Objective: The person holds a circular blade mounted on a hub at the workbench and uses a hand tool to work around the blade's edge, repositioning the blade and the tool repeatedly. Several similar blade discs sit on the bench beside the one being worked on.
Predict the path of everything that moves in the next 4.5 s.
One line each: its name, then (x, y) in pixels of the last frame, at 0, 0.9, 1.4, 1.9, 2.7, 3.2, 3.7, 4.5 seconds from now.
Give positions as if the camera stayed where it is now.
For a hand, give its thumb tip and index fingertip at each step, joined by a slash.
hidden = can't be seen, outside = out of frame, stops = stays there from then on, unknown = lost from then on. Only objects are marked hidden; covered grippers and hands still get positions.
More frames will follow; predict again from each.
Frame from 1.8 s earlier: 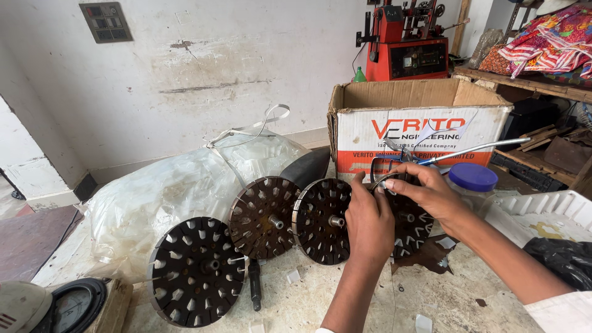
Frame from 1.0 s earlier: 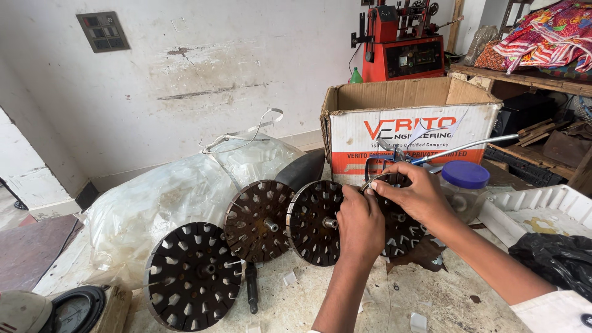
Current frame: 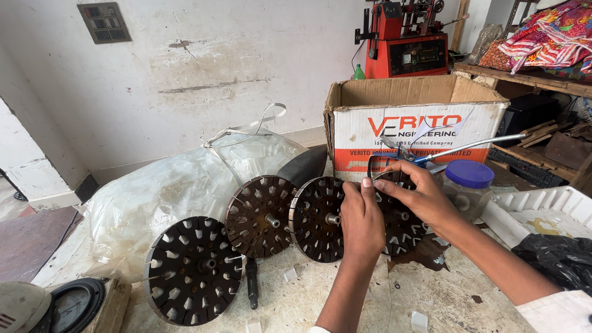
left hand: (366, 178)/(365, 196) (365, 175)/(366, 194) (363, 173)/(365, 193) (359, 175)/(362, 199) (365, 179)/(370, 190) (367, 186)/(374, 185) (368, 187)/(375, 189) (371, 187)/(380, 173)
right hand: (379, 185)/(380, 177) (381, 183)/(379, 175) (377, 179)/(382, 175) (371, 183)/(385, 174) (381, 191)/(385, 168) (386, 194)/(388, 184) (384, 197)/(385, 178) (382, 210)/(386, 180)

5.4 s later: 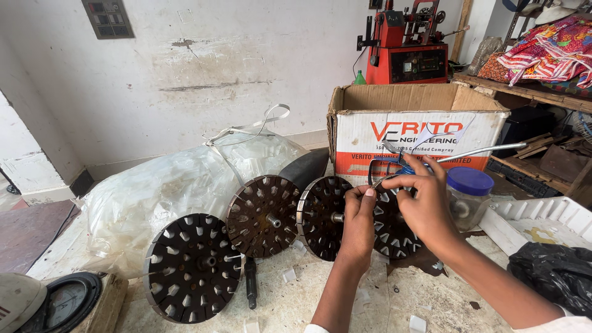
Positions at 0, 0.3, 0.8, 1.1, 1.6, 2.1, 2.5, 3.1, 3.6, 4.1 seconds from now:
left hand: (368, 192)/(372, 190) (370, 190)/(376, 191) (371, 188)/(373, 177) (366, 192)/(371, 193) (384, 198)/(381, 205) (365, 196)/(364, 192) (366, 194)/(366, 195) stops
right hand: (401, 194)/(384, 183) (402, 199)/(391, 187) (402, 196)/(399, 168) (399, 197)/(396, 169) (406, 188)/(412, 171) (404, 181)/(405, 183) (392, 179)/(385, 176) (393, 173)/(392, 175) (390, 175)/(387, 173) (393, 178)/(384, 174)

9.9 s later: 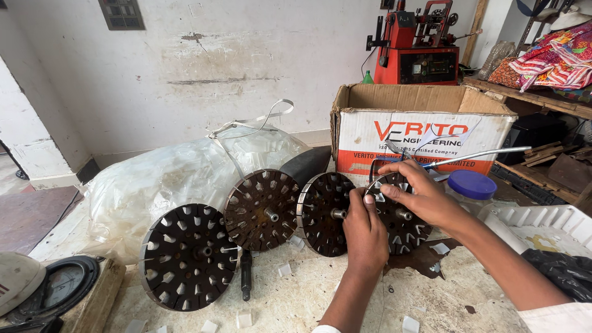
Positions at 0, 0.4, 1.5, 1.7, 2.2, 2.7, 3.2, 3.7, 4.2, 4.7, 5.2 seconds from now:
left hand: (367, 194)/(371, 195) (370, 193)/(374, 195) (372, 194)/(374, 194) (373, 194)/(375, 194) (375, 193)/(378, 195) (383, 194)/(386, 190) (382, 192)/(390, 185) (365, 198)/(378, 197) (367, 196)/(379, 186) (365, 196)/(369, 200) (360, 192)/(373, 206)
right hand: (381, 189)/(381, 175) (382, 188)/(393, 173) (388, 186)/(394, 180) (387, 183)/(392, 177) (396, 180)/(392, 182) (399, 185)/(390, 182) (407, 171)/(395, 180) (394, 179)/(386, 184) (409, 172)/(404, 177) (418, 176)/(418, 182) (387, 184)/(385, 173)

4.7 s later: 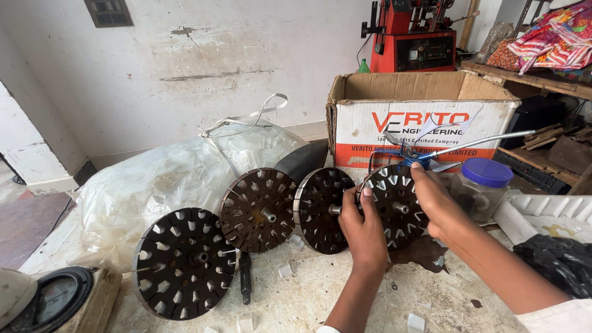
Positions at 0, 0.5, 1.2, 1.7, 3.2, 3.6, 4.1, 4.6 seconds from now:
right hand: (418, 166)/(418, 171) (387, 175)/(385, 165) (390, 172)/(390, 166) (390, 175)/(381, 168) (393, 173)/(383, 165) (390, 174)/(386, 166) stops

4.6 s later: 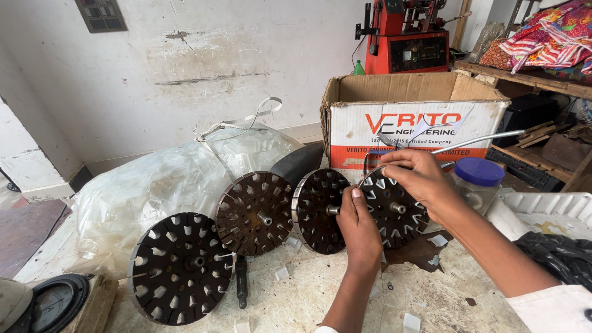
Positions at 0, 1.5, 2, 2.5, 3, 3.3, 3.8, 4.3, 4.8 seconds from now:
slotted dark metal disc with white V-shaped inserts: (394, 207) (395, 207) (398, 206) (406, 206) (400, 210) (401, 206) (401, 206) (402, 205) (407, 203)
left hand: (355, 188)/(369, 194) (355, 189)/(369, 199) (358, 188)/(371, 198) (367, 185)/(378, 198) (359, 188)/(371, 202) (361, 185)/(373, 196) (363, 183)/(375, 196) (365, 182)/(376, 197) (369, 181)/(382, 193)
right hand: (385, 171)/(381, 164) (385, 171)/(380, 166) (389, 170)/(384, 165) (400, 171)/(393, 165) (393, 173)/(390, 171) (392, 168)/(390, 160) (395, 171)/(381, 158) (391, 176)/(380, 168) (391, 173)/(387, 170)

